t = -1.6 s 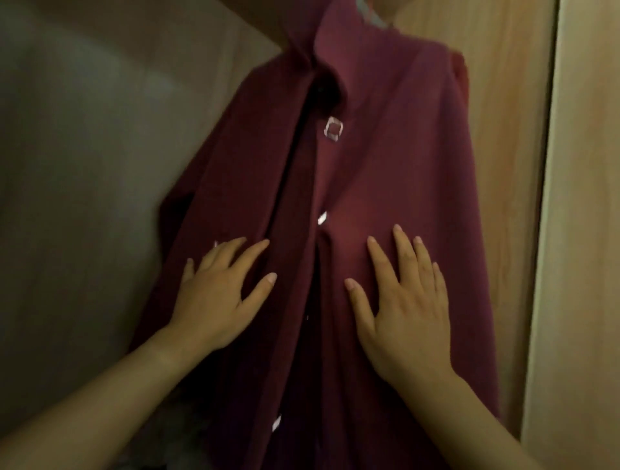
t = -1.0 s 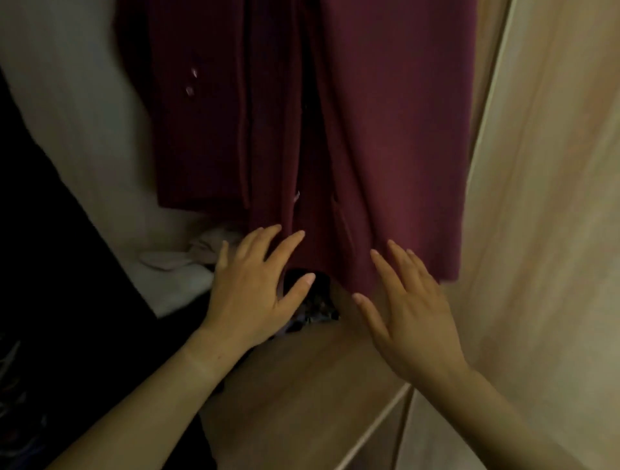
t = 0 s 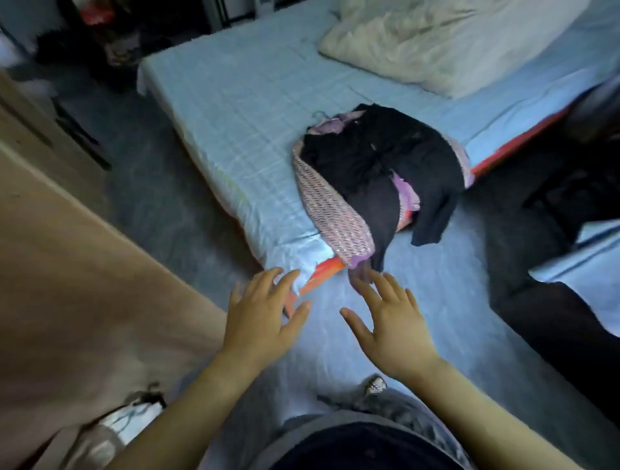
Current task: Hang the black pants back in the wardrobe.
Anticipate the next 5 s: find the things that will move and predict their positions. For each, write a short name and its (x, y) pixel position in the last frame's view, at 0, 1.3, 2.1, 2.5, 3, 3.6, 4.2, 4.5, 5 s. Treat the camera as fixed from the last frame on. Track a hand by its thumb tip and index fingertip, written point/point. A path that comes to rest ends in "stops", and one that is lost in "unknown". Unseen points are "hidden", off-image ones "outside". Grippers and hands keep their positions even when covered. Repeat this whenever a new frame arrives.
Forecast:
black drawstring pants on purple hanger: (383, 165) (383, 165) (383, 165) (386, 161) (391, 144) (408, 119) (391, 229) (362, 287) outside
left hand: (307, 301)/(297, 277) (379, 84)/(361, 97) (350, 129)/(339, 129) (346, 131)/(339, 132) (356, 106)/(352, 115) (361, 89)/(356, 102) (332, 233)/(323, 254) (252, 352)/(246, 366) unknown
right hand: (343, 305)/(353, 285) (411, 86)/(410, 84) (375, 118)/(368, 114) (377, 118)/(371, 118) (387, 103)/(389, 105) (390, 74)/(375, 77) (363, 153)/(338, 146) (308, 194)/(262, 184) unknown

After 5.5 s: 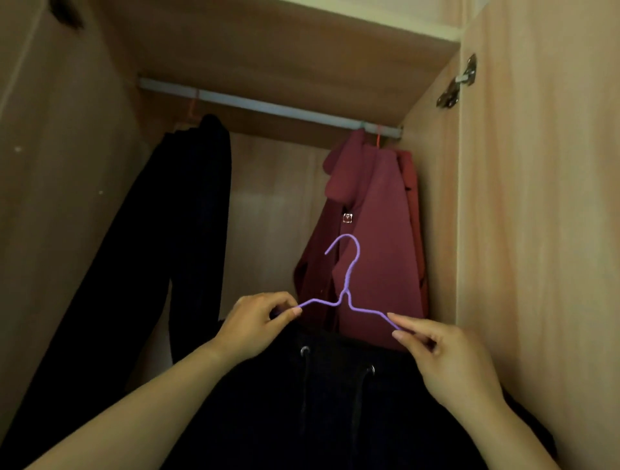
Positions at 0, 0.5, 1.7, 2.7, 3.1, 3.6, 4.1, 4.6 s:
black drawstring pants on purple hanger: (329, 412) (309, 315) (275, 210) (247, 189) (237, 191) (235, 193) (233, 242) (233, 242)
left hand: (302, 310)/(298, 317) (253, 233)/(247, 215) (235, 140)/(230, 127) (176, 135)/(178, 116) (188, 135)/(188, 116) (189, 141)/(186, 118) (198, 216)/(197, 185) (173, 369)/(173, 341)
right hand: (393, 335)/(384, 316) (359, 239)/(356, 229) (304, 147)/(304, 144) (278, 121)/(276, 119) (255, 130)/(253, 128) (233, 131)/(243, 115) (230, 222)/(249, 195) (212, 376)/(232, 348)

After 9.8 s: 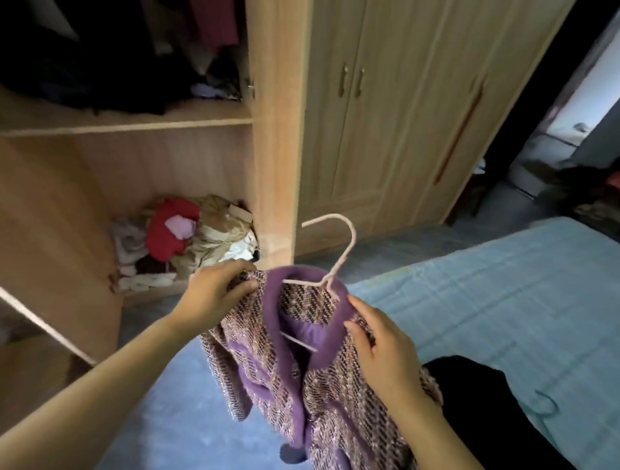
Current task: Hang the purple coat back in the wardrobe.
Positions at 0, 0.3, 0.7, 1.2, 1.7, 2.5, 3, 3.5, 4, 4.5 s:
purple tweed coat on pale hanger: (310, 378) (194, 321) (140, 236) (153, 88) outside outside outside outside outside outside
left hand: (260, 283)/(257, 273) (134, 233)/(134, 224) (54, 141)/(59, 139) (98, 9)/(102, 8) outside outside outside outside outside outside
right hand: (349, 323)/(346, 299) (231, 260)/(231, 236) (160, 154)/(160, 137) (173, 27)/(170, 9) outside outside outside outside outside outside

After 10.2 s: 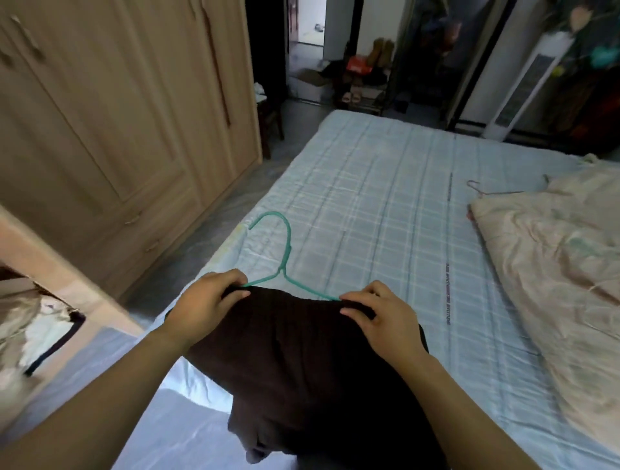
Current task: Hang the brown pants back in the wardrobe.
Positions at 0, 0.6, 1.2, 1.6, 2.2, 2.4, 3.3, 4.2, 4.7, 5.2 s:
brown pants on teal hanger: (315, 378) outside outside outside hidden hidden hidden hidden hidden hidden
left hand: (248, 292)/(245, 291) outside outside unknown
right hand: (342, 310)/(338, 299) outside outside outside unknown

